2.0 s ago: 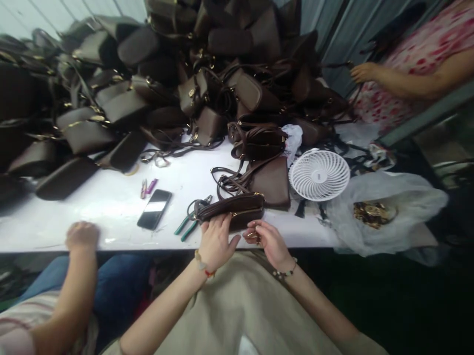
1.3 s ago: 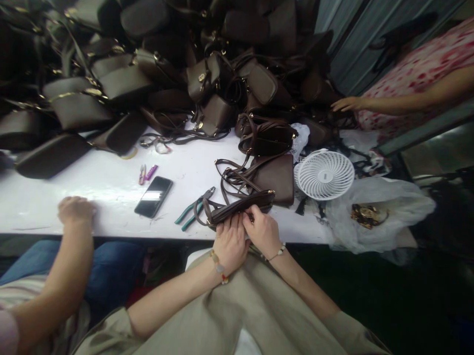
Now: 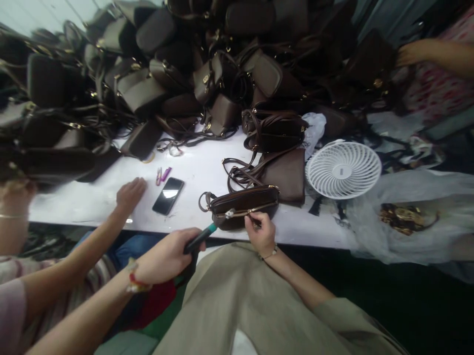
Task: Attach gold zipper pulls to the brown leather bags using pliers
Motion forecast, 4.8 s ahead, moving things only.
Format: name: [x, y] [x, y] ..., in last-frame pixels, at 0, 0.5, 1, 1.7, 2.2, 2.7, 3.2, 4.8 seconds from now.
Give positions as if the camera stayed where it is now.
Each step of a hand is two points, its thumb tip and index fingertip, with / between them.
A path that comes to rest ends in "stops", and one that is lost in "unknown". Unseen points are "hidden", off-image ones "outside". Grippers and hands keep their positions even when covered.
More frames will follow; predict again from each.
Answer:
green-handled pliers: [207, 233] [217, 216] [226, 223] [228, 233] [220, 243] [198, 217] [211, 183] [200, 196]
brown leather bag: [244, 206] [241, 206] [241, 206] [246, 200] [241, 208] [220, 14] [281, 57] [281, 57]
brown leather bag: [283, 176] [283, 176] [283, 176] [283, 176] [283, 176] [283, 176] [285, 174] [239, 202]
left hand: [186, 257]/[202, 251] [189, 229]/[209, 228] [205, 240]/[229, 235] [213, 268]/[228, 254] [202, 271]/[217, 263] [189, 243]/[203, 224] [215, 192]/[217, 183] [242, 214]/[238, 213]
right hand: [247, 218]/[250, 216] [250, 217]/[250, 216] [252, 219]/[251, 221] [243, 221]/[241, 220] [238, 203]/[242, 173] [232, 17]/outside [274, 196]/[266, 186] unknown

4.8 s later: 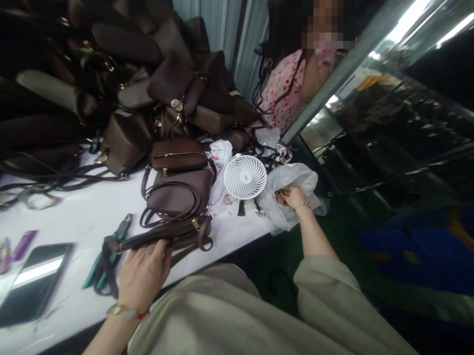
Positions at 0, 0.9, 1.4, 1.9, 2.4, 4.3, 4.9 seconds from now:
green-handled pliers: [108, 252] [108, 252] [108, 252] [108, 252] [108, 252] [153, 277] [158, 275]
brown leather bag: [163, 237] [165, 237] [165, 237] [167, 239] [169, 238] [180, 247] [182, 247]
gold zipper pull: hidden [170, 273] [170, 274] [180, 237] [177, 243] [188, 251] [188, 247]
left hand: [171, 249]/[167, 249] [159, 266]/[163, 254] [168, 280]/[173, 271] [171, 253]/[167, 255] [183, 265]/[180, 247] [104, 338]/[148, 300] [122, 334]/[166, 287]

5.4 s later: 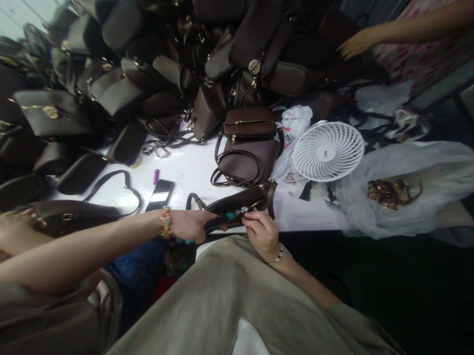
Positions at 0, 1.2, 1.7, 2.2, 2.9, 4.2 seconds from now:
green-handled pliers: [224, 219] [191, 243] [195, 211] [198, 189] [188, 200] [188, 200]
brown leather bag: [238, 207] [215, 193] outside outside hidden hidden
brown leather bag: [250, 123] [250, 123] [252, 125] [246, 110] [227, 194] [212, 198]
left hand: [199, 239]/[225, 232] [166, 279]/[196, 254] unknown
right hand: [248, 220]/[241, 223] [228, 175]/[231, 169] [213, 111]/[219, 127] [235, 108]/[236, 108] [231, 192]/[231, 183] [411, 179]/[408, 178]

